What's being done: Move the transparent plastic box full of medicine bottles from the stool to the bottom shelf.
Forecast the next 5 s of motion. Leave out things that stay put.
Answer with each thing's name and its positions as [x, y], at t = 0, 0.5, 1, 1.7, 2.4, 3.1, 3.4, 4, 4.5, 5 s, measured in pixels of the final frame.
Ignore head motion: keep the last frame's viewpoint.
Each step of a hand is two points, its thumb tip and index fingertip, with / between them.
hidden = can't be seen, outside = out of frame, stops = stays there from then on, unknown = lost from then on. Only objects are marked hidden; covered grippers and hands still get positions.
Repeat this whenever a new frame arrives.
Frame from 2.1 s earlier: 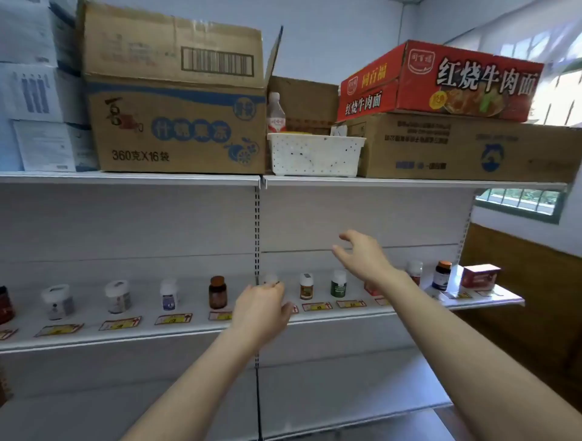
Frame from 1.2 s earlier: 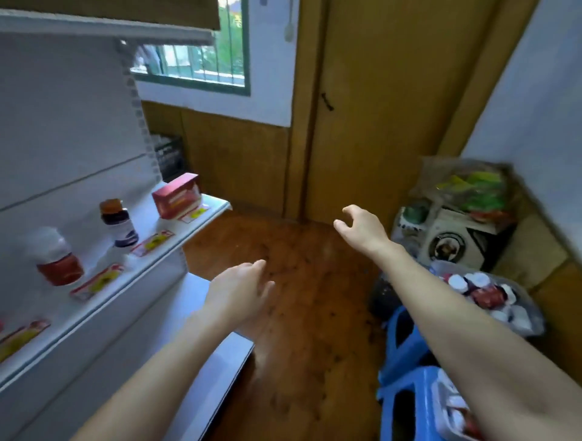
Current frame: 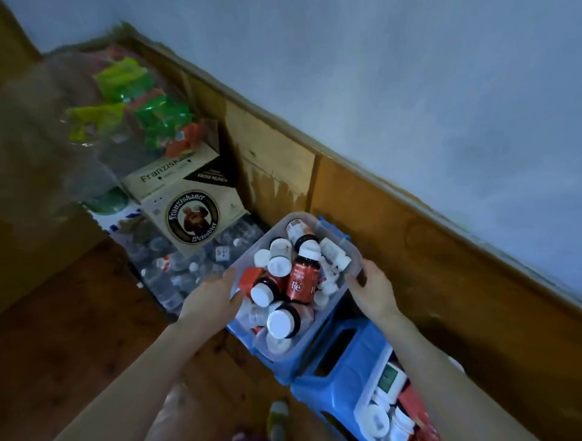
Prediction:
transparent plastic box with blue handles: [293, 284] [285, 288] [284, 292] [270, 311] outside hidden hidden hidden hidden hidden
left hand: [241, 286]/[233, 263] [261, 253]/[262, 233] [252, 256]/[259, 238] [206, 296]/[205, 260] outside unknown
right hand: [346, 274]/[350, 264] [321, 301]/[339, 288] [328, 307]/[343, 287] [339, 297]/[337, 258] outside unknown

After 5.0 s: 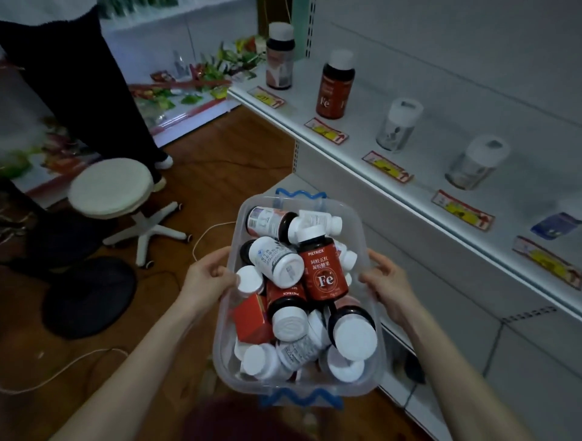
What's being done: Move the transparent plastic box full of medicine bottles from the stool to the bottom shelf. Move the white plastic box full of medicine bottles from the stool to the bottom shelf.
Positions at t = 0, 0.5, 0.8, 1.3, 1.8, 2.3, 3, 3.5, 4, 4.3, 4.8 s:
transparent plastic box with blue handles: [298, 296] [269, 253] [283, 253] [302, 232] [318, 218] [321, 214] [319, 216] [319, 216] [319, 216] hidden hidden
left hand: [237, 280]/[234, 248] [229, 215]/[239, 195] [249, 219]/[256, 204] [276, 202]/[281, 189] [294, 186]/[297, 176] [297, 184]/[300, 175] [271, 202]/[272, 190] [276, 256]/[288, 248] outside/[527, 440] outside unknown
right hand: [361, 280]/[362, 251] [309, 254]/[328, 244] [319, 254]/[334, 248] [335, 239]/[349, 233] [349, 223]/[363, 218] [354, 221]/[367, 215] [351, 243]/[363, 247] [380, 307]/[400, 314] outside unknown

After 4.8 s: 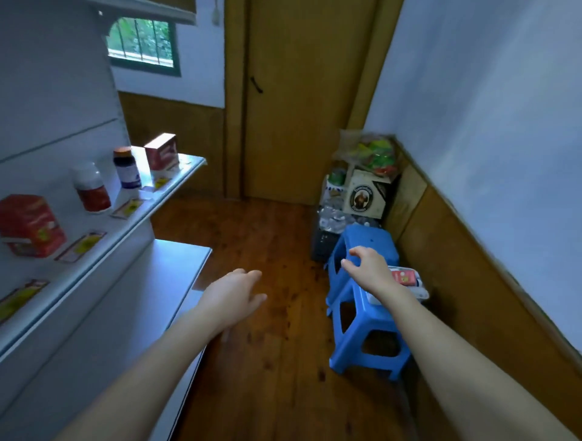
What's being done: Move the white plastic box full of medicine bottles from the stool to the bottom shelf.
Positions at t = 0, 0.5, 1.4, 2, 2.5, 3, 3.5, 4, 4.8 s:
white plastic box: [405, 285] [405, 285] [405, 285] [405, 285] [394, 282] [396, 265] [398, 219] [379, 198] [313, 252]
left hand: [270, 287]/[265, 262] [372, 229]/[369, 222] [383, 241]/[383, 240] [390, 269]/[393, 268] [391, 269]/[396, 270] [390, 252]/[394, 253] [389, 205]/[392, 204] [366, 186]/[363, 182] [285, 260]/[283, 250]
right hand: [343, 260]/[349, 253] [424, 239]/[429, 240] [413, 270]/[421, 276] [403, 293]/[412, 303] [399, 294]/[411, 297] [408, 277]/[418, 278] [417, 227]/[422, 225] [399, 200]/[398, 196] [317, 235]/[306, 226]

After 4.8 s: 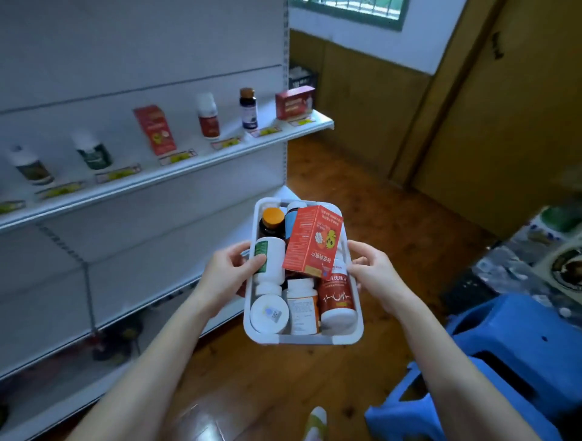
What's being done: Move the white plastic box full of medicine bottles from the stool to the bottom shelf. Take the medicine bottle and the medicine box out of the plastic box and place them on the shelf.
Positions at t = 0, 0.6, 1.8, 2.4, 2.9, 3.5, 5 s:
white plastic box: [301, 271] [182, 340] [132, 280] [150, 266] [144, 259] [151, 261] [151, 261]
red medicine box with yellow cartoon: [313, 241] [313, 241] [313, 241] [313, 241] [313, 241] [148, 243] [196, 266]
white medicine bottle with green label: [268, 262] [268, 262] [268, 262] [268, 262] [268, 262] [127, 264] [110, 299]
left hand: [262, 256]/[266, 244] [116, 351]/[118, 335] [95, 282]/[94, 278] [120, 266]/[117, 264] [117, 261]/[115, 258] [126, 257]/[115, 254] [76, 282]/[78, 284]
right hand: [332, 256]/[337, 238] [224, 300]/[218, 279] [156, 261]/[157, 252] [170, 253]/[169, 245] [164, 246]/[163, 237] [125, 244]/[147, 238] [145, 266]/[167, 248]

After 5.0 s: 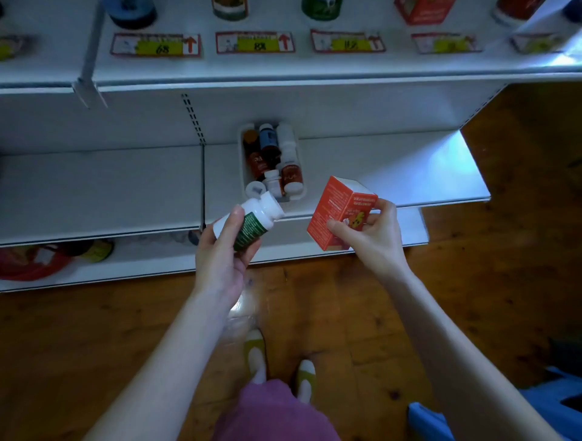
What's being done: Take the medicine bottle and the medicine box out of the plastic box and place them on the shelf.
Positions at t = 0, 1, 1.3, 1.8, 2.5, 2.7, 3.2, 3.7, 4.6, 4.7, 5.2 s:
red medicine box with yellow cartoon: [341, 214] hidden outside outside outside outside outside outside outside outside outside
left hand: [238, 210]/[238, 211] [146, 128]/[195, 131] outside outside outside outside outside outside outside outside outside
right hand: [327, 222]/[355, 202] [397, 123]/[445, 43] [421, 34]/outside outside outside outside outside outside outside outside outside

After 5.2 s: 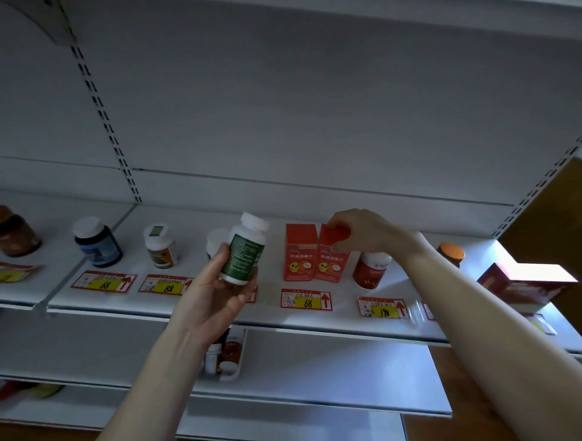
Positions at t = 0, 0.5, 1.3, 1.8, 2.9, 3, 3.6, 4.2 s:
red medicine box with yellow cartoon: [332, 254] [332, 255] [353, 244] stops
white medicine bottle with green label: [245, 249] [248, 251] [221, 266] [194, 265] [244, 277] [260, 266] [256, 255] [260, 260]
left hand: [230, 253]/[249, 249] [233, 255]/[251, 250] [183, 283]/[207, 276] [145, 274]/[186, 282] [214, 313]/[209, 283] [211, 325]/[208, 296] [212, 339]/[210, 316] [198, 344]/[204, 322]
right hand: [330, 247]/[325, 229] [327, 247]/[322, 237] [223, 236]/[202, 227] [175, 229]/[175, 238] [221, 256]/[226, 242] [237, 247]/[241, 232] [239, 241]/[242, 231] [229, 235]/[234, 221]

